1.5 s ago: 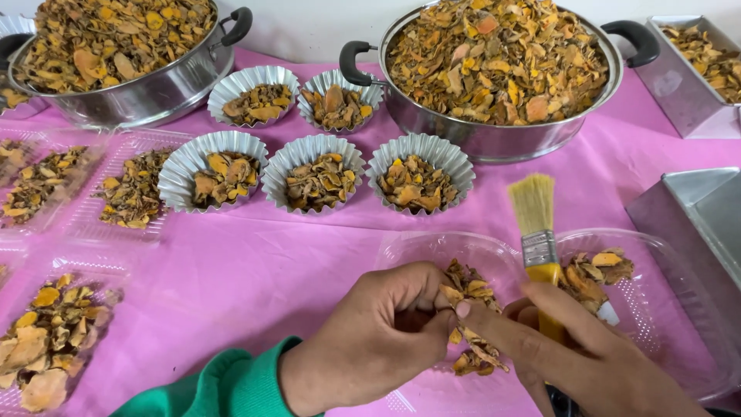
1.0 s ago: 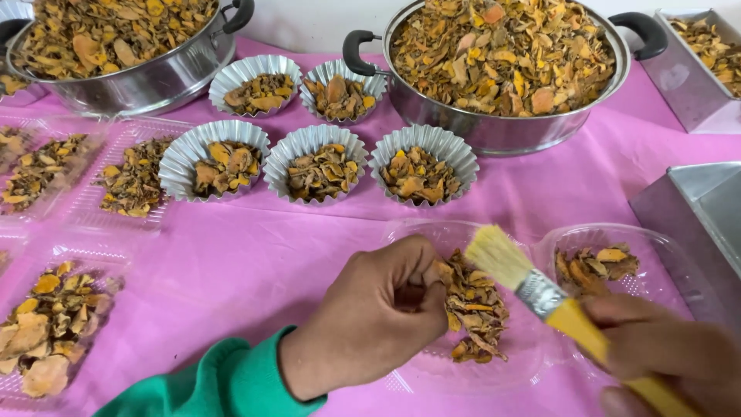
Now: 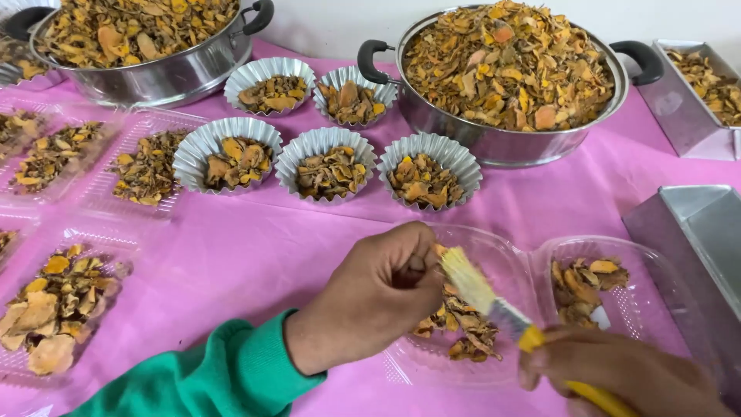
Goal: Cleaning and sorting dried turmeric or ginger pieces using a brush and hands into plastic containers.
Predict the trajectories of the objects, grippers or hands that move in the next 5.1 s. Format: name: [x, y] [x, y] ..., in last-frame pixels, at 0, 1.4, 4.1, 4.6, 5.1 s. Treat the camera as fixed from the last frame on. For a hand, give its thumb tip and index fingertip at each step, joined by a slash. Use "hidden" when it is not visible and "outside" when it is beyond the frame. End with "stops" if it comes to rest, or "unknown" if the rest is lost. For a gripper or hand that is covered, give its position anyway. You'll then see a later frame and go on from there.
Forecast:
yellow-handled paintbrush: [528, 336] [503, 285] hidden hidden [671, 210]
small dried turmeric slice: [441, 251] [478, 326] hidden hidden hidden
left hand: [442, 284]/[443, 287] [460, 342]/[447, 340] [442, 281]/[435, 289] [446, 327]/[441, 322] [444, 284]/[431, 294]
right hand: [565, 393]/[532, 376] [484, 340]/[481, 325] unknown

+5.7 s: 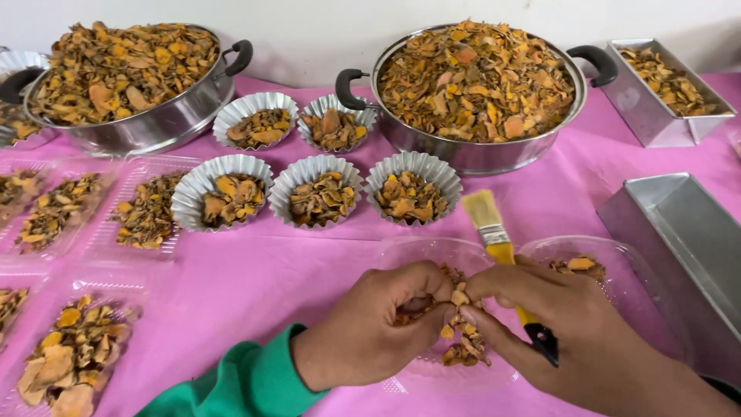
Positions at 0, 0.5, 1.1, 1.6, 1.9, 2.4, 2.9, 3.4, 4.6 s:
yellow-handled paintbrush: [507, 264] [514, 277] [527, 307] [540, 295] [553, 292] [574, 285] [566, 289] [498, 281] [539, 324]
tan dried turmeric slice: [460, 297] [475, 295] [427, 263] [432, 269] [442, 278] [450, 280] [449, 279] [463, 303] [424, 263]
left hand: [451, 311]/[445, 316] [453, 309]/[466, 304] [416, 286]/[416, 296] [417, 284]/[410, 297] [434, 290]/[427, 304] [436, 303]/[423, 316] [440, 310]/[430, 317] [448, 320]/[434, 325] [425, 278]/[423, 291]
right hand: [471, 318]/[467, 302] [498, 307]/[487, 310] [584, 304]/[523, 303] [568, 298]/[532, 309] [579, 277]/[556, 288] [630, 255]/[591, 284] [599, 252]/[572, 276] [471, 323]/[472, 300] [541, 336]/[515, 309]

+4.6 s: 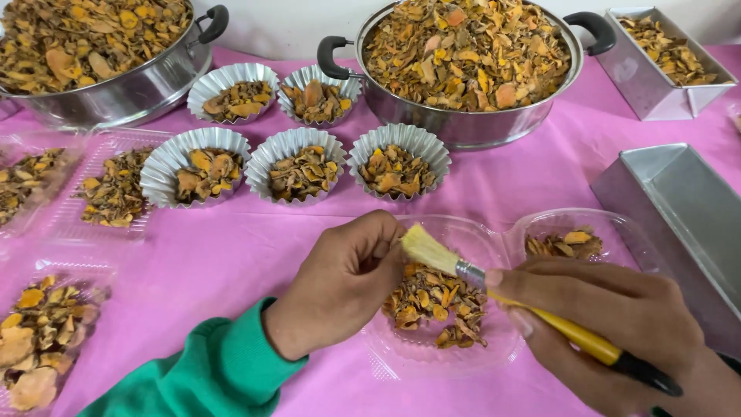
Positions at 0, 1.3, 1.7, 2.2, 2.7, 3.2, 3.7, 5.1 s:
yellow-handled paintbrush: [523, 301] [519, 272] [653, 184] [562, 233] [529, 260] [548, 284] [500, 310] [511, 301]
tan dried turmeric slice: [404, 240] [466, 281] hidden hidden hidden hidden hidden hidden
orange dried turmeric sliver: hidden hidden hidden hidden [425, 262] [414, 241] [405, 250] [406, 241]
left hand: [405, 255]/[403, 269] [442, 292]/[452, 288] [423, 273]/[414, 291] [401, 286]/[416, 291] [413, 275]/[399, 288] [405, 251]/[395, 272] [406, 260]/[390, 278] [402, 238]/[382, 264]
right hand: [525, 314]/[498, 286] [486, 286]/[485, 278] [618, 184]/[592, 184] [541, 238]/[524, 230] [527, 279]/[508, 236] [568, 312]/[539, 263] [523, 320]/[495, 286] [510, 298]/[494, 279]

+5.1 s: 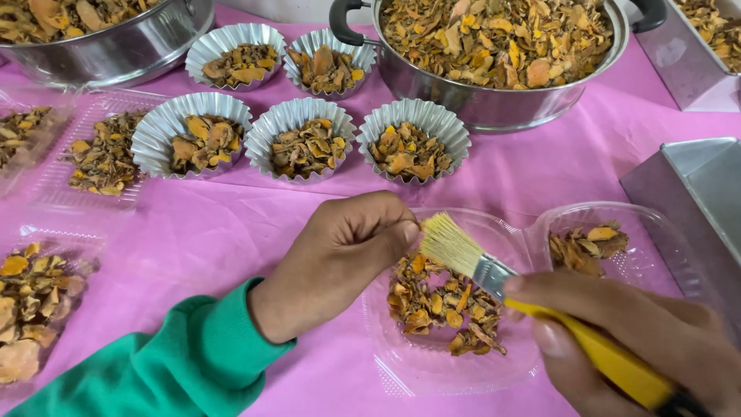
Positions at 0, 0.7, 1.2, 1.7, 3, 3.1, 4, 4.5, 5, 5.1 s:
yellow-handled paintbrush: [538, 307] [533, 309] [517, 275] hidden [530, 250] [529, 248] [506, 273] [604, 283] [517, 328] [545, 325]
orange dried turmeric sliver: [421, 232] [420, 241] [467, 281] [561, 249] hidden hidden hidden hidden hidden hidden
bright orange dried turmeric piece: hidden hidden hidden hidden [461, 290] [458, 288] [456, 279] [433, 244] stops
left hand: [416, 227]/[392, 255] [416, 234]/[393, 264] [450, 278]/[455, 281] [398, 245]/[403, 253] [454, 306]/[454, 302] [448, 295]/[447, 299] [444, 288]/[441, 292] [429, 263]/[404, 274] [425, 273]/[402, 274] [424, 269]/[401, 276]
right hand: [537, 302]/[520, 280] [542, 290]/[515, 266] [486, 288]/[485, 277] unknown

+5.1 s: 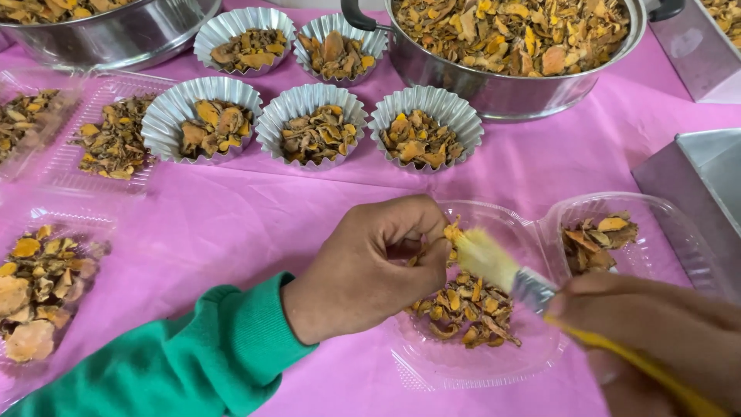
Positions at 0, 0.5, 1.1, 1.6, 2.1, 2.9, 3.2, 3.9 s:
yellow-handled paintbrush: [565, 319] [557, 317] [521, 254] [533, 260] [518, 276] [547, 298] [581, 266] [534, 262]
bright orange dried turmeric piece: [453, 234] [458, 236] [483, 282] [493, 255] [480, 270] [441, 218] [444, 232] [492, 288]
left hand: [446, 260]/[425, 266] [452, 256]/[438, 268] [466, 293]/[461, 300] [479, 260]/[469, 287] [472, 273]/[482, 273] [440, 231]/[423, 241] [433, 240]/[428, 249] [481, 296]/[469, 312]
right hand: [594, 330]/[559, 327] [612, 339]/[557, 305] [513, 285]/[498, 279] [534, 305]/[506, 274] [513, 307]/[498, 290] [571, 335]/[532, 318] [588, 284]/[555, 292] [503, 303]/[495, 279]

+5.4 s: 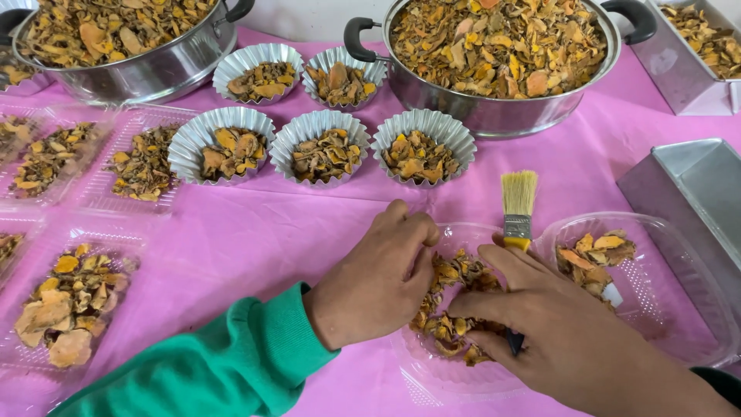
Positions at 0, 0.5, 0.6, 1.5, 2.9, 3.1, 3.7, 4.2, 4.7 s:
yellow-handled paintbrush: [516, 253] [528, 254] [530, 253] [528, 257] [533, 255] [530, 259] [566, 295] [548, 303] [506, 263]
thin dried turmeric piece: hidden [464, 307] [469, 303] [478, 306] [478, 291] [475, 280] [444, 231] [443, 231] [467, 271]
left hand: [423, 254]/[428, 261] [441, 281]/[439, 287] [451, 295]/[449, 296] [468, 316]/[456, 314] [467, 298]/[471, 300] [465, 287]/[465, 295] [439, 237]/[440, 255] [441, 238]/[443, 257] [467, 286]/[461, 304]
right hand: [466, 337]/[465, 335] [473, 319]/[457, 303] [479, 307]/[462, 296] [472, 313]/[472, 304] [505, 296]/[486, 283] [510, 297]/[492, 274] [669, 311]/[554, 282] [628, 325]/[552, 295] [497, 301]/[476, 277]

